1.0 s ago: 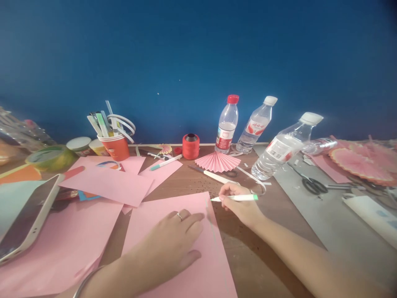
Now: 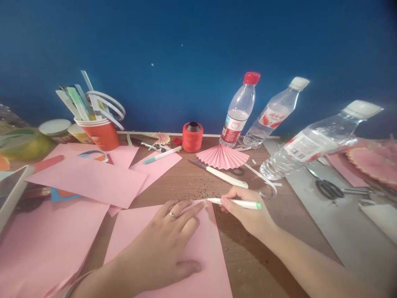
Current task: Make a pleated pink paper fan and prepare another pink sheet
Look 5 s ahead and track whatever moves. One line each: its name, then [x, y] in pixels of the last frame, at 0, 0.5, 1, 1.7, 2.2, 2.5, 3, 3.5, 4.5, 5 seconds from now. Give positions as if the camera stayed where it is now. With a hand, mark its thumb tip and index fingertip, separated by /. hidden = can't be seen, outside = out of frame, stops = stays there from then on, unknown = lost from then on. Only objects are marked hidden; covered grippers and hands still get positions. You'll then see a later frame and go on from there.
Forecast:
pink paper sheet with green edge: [167, 255] [168, 257] [169, 258] [169, 259] [168, 260] [168, 261] [169, 264] stops

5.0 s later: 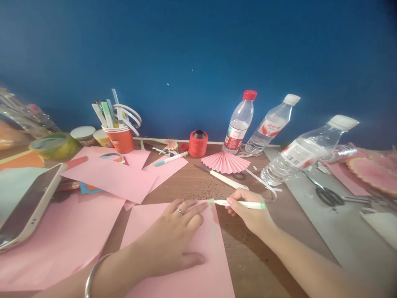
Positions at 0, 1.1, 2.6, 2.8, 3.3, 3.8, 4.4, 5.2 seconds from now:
right hand: [227, 199]/[230, 207] [226, 205]/[230, 213] [228, 201]/[233, 211] [226, 205]/[232, 214] [228, 208]/[233, 217] [229, 200]/[235, 209] [230, 197]/[237, 207] [231, 197]/[238, 206]

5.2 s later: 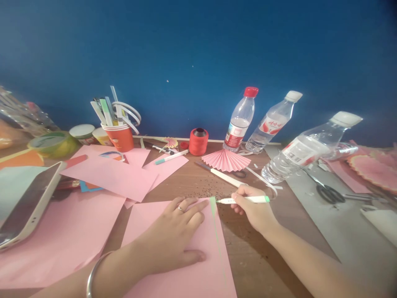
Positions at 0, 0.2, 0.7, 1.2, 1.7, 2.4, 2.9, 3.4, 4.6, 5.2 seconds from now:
white marker with green end: [244, 199] [243, 204] [242, 201] [243, 202] [242, 213] [243, 206] [244, 206] [243, 203] [238, 207] [240, 204]
pink paper sheet with green edge: [177, 253] [177, 253] [177, 254] [177, 254] [177, 252] [177, 252] [177, 252] [176, 244] stops
left hand: [203, 258]/[199, 227] [204, 258]/[199, 227] [204, 258]/[200, 227] [203, 258]/[199, 227] [204, 259]/[201, 226] [203, 258]/[199, 227] [203, 258]/[199, 227] [200, 243]/[196, 220] stops
right hand: [231, 194]/[239, 204] [230, 199]/[236, 208] [230, 196]/[236, 205] [231, 197]/[237, 206] [229, 211]/[237, 219] [231, 202]/[236, 211] [230, 202]/[237, 211] [230, 199]/[236, 207] [226, 203]/[232, 212] [227, 200]/[232, 209]

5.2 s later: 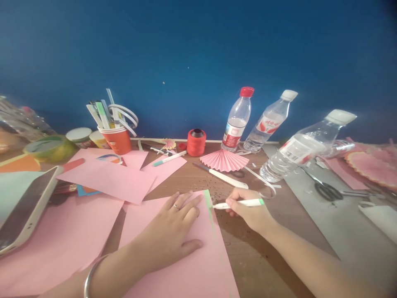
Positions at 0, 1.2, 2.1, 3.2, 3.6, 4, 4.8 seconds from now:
left hand: [198, 242]/[196, 221] [198, 242]/[195, 222] [196, 231]/[194, 218] stops
right hand: [225, 200]/[230, 209] [224, 195]/[229, 204] [223, 203]/[227, 209] [225, 209]/[234, 215] [225, 209]/[234, 217] [226, 195]/[232, 203] [225, 196]/[230, 203]

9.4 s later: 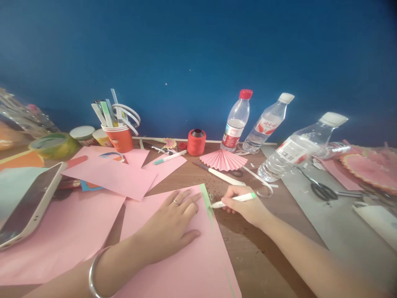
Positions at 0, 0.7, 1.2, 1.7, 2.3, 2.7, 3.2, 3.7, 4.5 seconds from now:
white marker with green end: [234, 200] [234, 203] [237, 199] [234, 203] [234, 204] [237, 208] [239, 218] [244, 228] [238, 197]
left hand: [195, 232]/[194, 218] [196, 231]/[195, 217] [195, 227]/[193, 216] [198, 235]/[195, 216] [198, 233]/[196, 215] [198, 233]/[196, 215] [197, 233]/[196, 216] [199, 233]/[196, 216] [200, 241]/[199, 219]
right hand: [222, 202]/[228, 207] [221, 201]/[227, 206] [226, 197]/[232, 203] [222, 202]/[228, 206] [222, 203]/[230, 209] [225, 210]/[234, 216] [229, 221]/[241, 223] [234, 235]/[242, 238] [225, 193]/[232, 202]

